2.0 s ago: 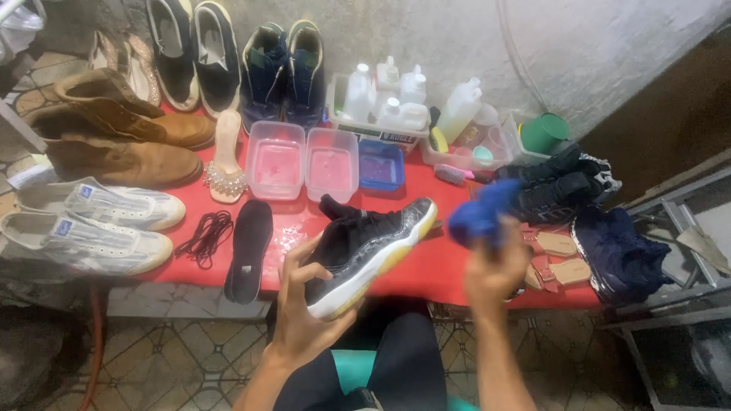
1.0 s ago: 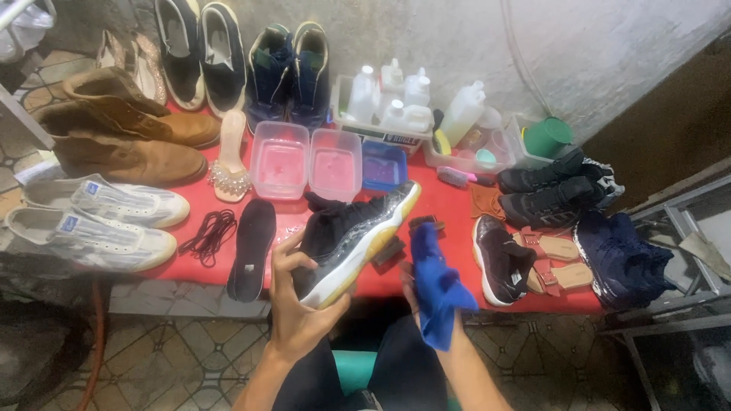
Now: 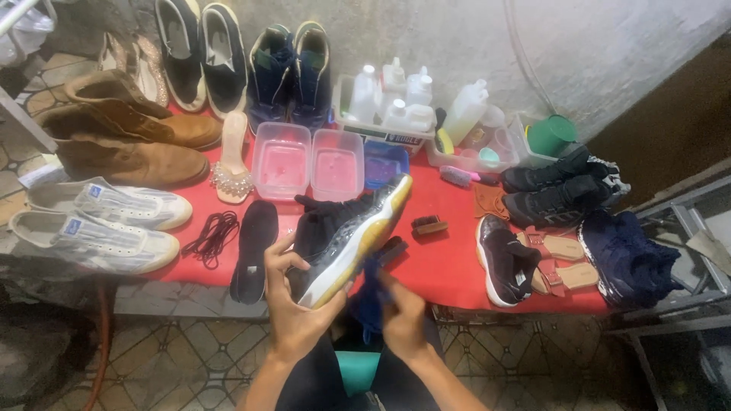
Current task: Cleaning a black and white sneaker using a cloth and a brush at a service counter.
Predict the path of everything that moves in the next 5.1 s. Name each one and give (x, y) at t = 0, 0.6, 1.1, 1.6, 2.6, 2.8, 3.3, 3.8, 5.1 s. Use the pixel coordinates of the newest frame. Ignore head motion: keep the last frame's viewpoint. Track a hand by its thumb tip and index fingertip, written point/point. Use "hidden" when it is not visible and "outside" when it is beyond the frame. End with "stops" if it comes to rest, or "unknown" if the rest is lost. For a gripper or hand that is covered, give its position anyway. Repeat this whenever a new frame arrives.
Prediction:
black and white sneaker with yellow sole: (352, 240) (368, 251) (377, 238) (391, 251) (390, 288) (389, 285) (401, 265) stops
blue cloth: (369, 297) (443, 230) (380, 259) (392, 279) (424, 250) (408, 258) (380, 310) (458, 253) (477, 236)
left hand: (347, 286)/(307, 268) (355, 298)/(331, 274) (371, 285)/(351, 270) (384, 299)/(369, 283) (380, 330)/(360, 315) (385, 324)/(366, 310) (389, 310)/(367, 296) (397, 306)/(373, 292) (392, 313)/(373, 303)
right hand: (390, 290)/(379, 268) (456, 240)/(454, 224) (393, 293)/(379, 271) (414, 287)/(412, 274) (450, 270)/(459, 240) (429, 292)/(432, 264) (419, 323)/(409, 305) (476, 276)/(473, 260) (501, 252)/(485, 240)

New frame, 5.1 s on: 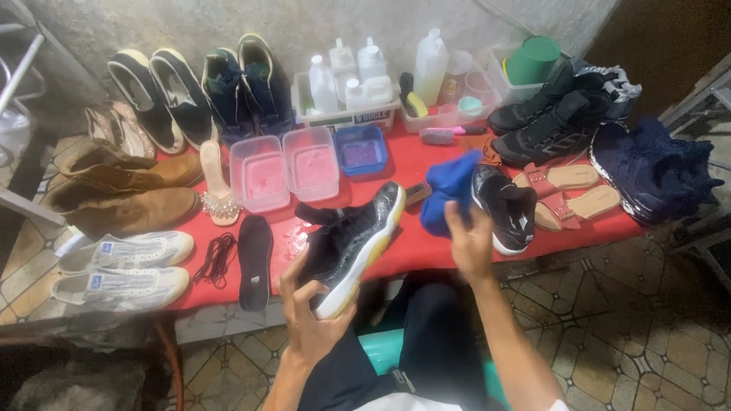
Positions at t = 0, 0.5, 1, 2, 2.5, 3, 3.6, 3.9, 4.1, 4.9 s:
black and white sneaker with yellow sole: (348, 244) (332, 246) (335, 249) (309, 251) (316, 245) (308, 243) (318, 222) (328, 228) stops
blue cloth: (449, 192) (356, 249) (394, 268) (456, 165) stops
black shoe brush: (386, 228) (386, 228) (386, 228) (376, 228) (377, 174) (354, 150) (371, 185) (359, 225) (361, 226) (362, 219)
left hand: (354, 290)/(323, 285) (355, 288)/(324, 278) (342, 289)/(314, 272) (321, 285)/(290, 277) (326, 280)/(301, 271) (319, 275)/(290, 266) (331, 242)/(299, 231) (344, 253)/(313, 227) (343, 263)/(317, 228) (344, 267)/(311, 231)
right hand: (450, 203)/(439, 195) (363, 267)/(360, 243) (400, 260)/(392, 244) (364, 250)/(386, 211) (366, 190)/(385, 160) (347, 156)/(359, 138) (366, 196)/(375, 169) (346, 241)/(362, 210) stops

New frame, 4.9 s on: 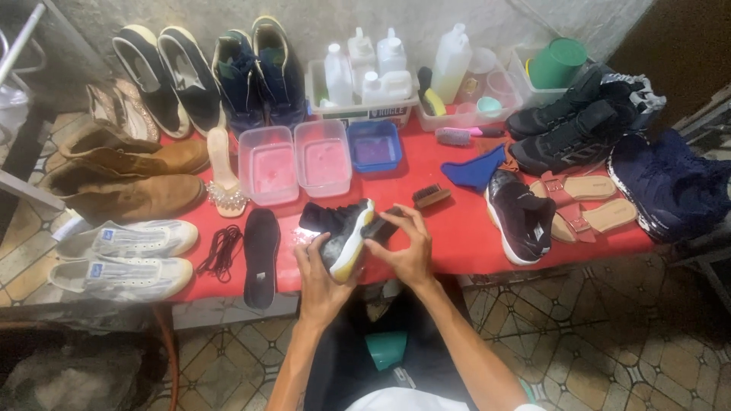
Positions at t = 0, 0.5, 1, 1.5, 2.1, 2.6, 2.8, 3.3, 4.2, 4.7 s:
black and white sneaker with yellow sole: (344, 236) (352, 234) (356, 232) (358, 227) (356, 235) (350, 235) (350, 242) (343, 240) (342, 241) (354, 236)
black shoe brush: (383, 225) (379, 243) (379, 246) (394, 231) (390, 235) (387, 227) (379, 242) (383, 223) (380, 221) (387, 239)
left hand: (359, 273)/(328, 234) (358, 282)/(342, 235) (369, 277)/(350, 232) (371, 277)/(356, 230) (366, 280)/(347, 233) (354, 287)/(336, 242) (356, 288)/(335, 243) (352, 283)/(328, 241) (351, 285)/(331, 240) (363, 280)/(347, 236)
right hand: (367, 246)/(381, 216) (366, 264)/(371, 229) (372, 265)/(376, 234) (376, 261)/(384, 227) (377, 258)/(382, 226) (368, 254)/(375, 226) (367, 263)/(372, 233) (365, 249)/(369, 223) (366, 241)/(367, 215) (374, 258)/(377, 230)

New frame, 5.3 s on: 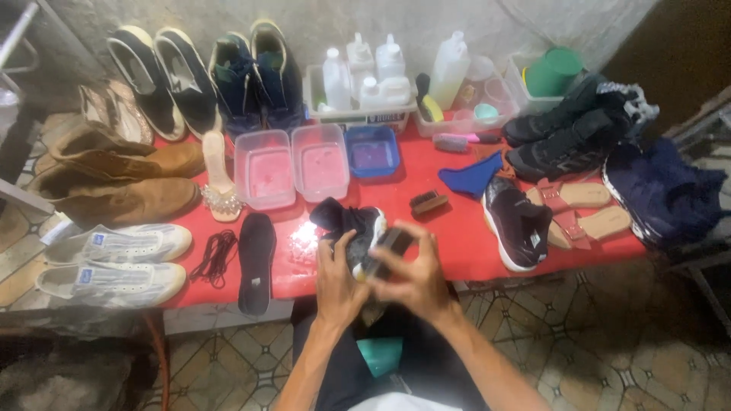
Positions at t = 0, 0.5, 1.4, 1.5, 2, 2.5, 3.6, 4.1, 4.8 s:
black and white sneaker with yellow sole: (359, 235) (362, 233) (354, 236) (352, 232) (345, 250) (340, 255) (344, 255) (350, 250) (358, 247)
black shoe brush: (386, 252) (384, 256) (383, 244) (368, 263) (368, 262) (369, 255) (372, 251) (376, 256) (390, 250)
left hand: (373, 277)/(355, 234) (370, 270)/(357, 223) (367, 277)/(345, 233) (367, 280)/(344, 235) (362, 286)/(331, 244) (352, 284)/(322, 249) (356, 293)/(327, 249) (359, 295)/(338, 248) (368, 288)/(349, 241)
right hand: (371, 275)/(376, 248) (368, 280)/(372, 254) (365, 273)/(369, 247) (361, 290)/(361, 261) (357, 280)/(360, 247) (362, 267)/(366, 241) (363, 272)/(364, 239) (370, 276)/(370, 243) (374, 269)/(380, 235)

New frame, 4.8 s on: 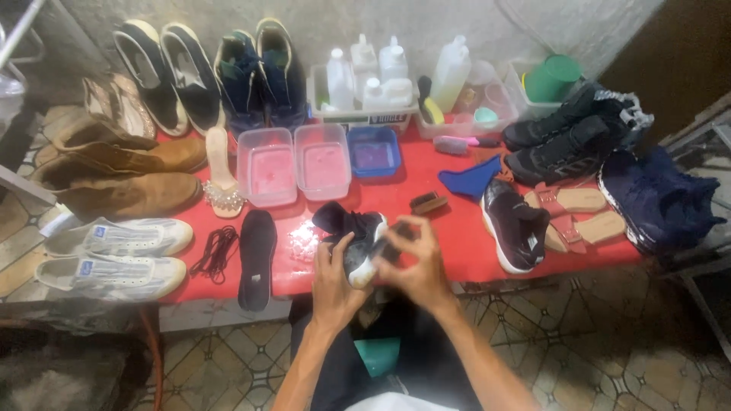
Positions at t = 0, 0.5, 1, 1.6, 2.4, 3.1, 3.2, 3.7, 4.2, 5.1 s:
black shoe brush: (392, 244) (384, 247) (385, 245) (390, 237) (396, 228) (392, 235) (385, 240) (386, 235) (398, 228) (383, 249)
left hand: (369, 282)/(352, 234) (372, 278)/(349, 233) (372, 278)/(349, 231) (366, 269)/(348, 229) (372, 266)/(353, 225) (368, 267)/(346, 227) (368, 265)/(343, 227) (371, 273)/(346, 230) (373, 270)/(358, 224) (368, 275)/(358, 227)
right hand: (376, 262)/(382, 229) (374, 268)/(384, 231) (370, 279)/(376, 232) (372, 262)/(385, 227) (373, 258)/(389, 230) (374, 255)/(390, 228) (370, 265)/(384, 236) (370, 263)/(385, 234) (374, 260)/(391, 230) (375, 269)/(384, 238)

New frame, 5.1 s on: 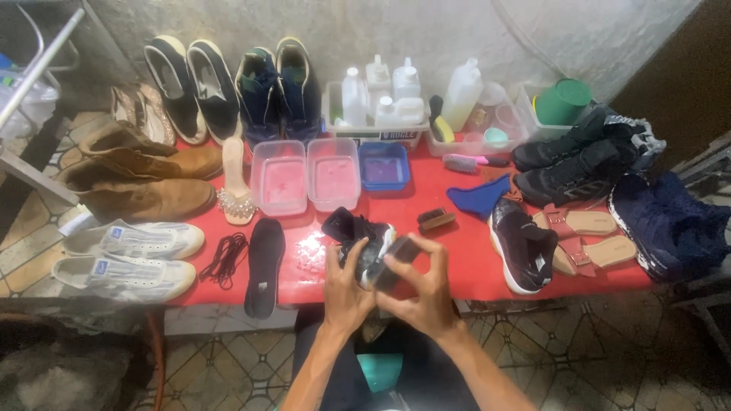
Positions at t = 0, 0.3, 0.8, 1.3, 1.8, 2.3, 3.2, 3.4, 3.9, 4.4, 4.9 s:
black and white sneaker with yellow sole: (365, 244) (366, 245) (365, 246) (363, 245) (363, 246) (362, 246) (363, 246) (363, 244) (355, 243) (360, 251) (355, 256)
black shoe brush: (391, 263) (392, 260) (382, 272) (385, 262) (396, 249) (389, 265) (386, 268) (395, 257) (382, 272) (391, 250) (381, 270)
left hand: (375, 288)/(367, 239) (378, 280)/(360, 241) (367, 273)/(357, 240) (373, 280)/(357, 240) (372, 283)/(356, 240) (368, 281)/(358, 237) (369, 288)/(356, 240) (371, 286)/(357, 239) (368, 284)/(346, 238) (371, 290)/(350, 250) (367, 293)/(344, 252)
right hand: (382, 281)/(392, 251) (378, 283)/(391, 252) (367, 289)/(381, 258) (367, 287)/(384, 254) (372, 281)/(391, 246) (368, 287)/(385, 259) (366, 286)/(387, 258) (370, 280)/(392, 252) (364, 292)/(384, 262) (372, 276)/(389, 247) (368, 293)/(381, 260)

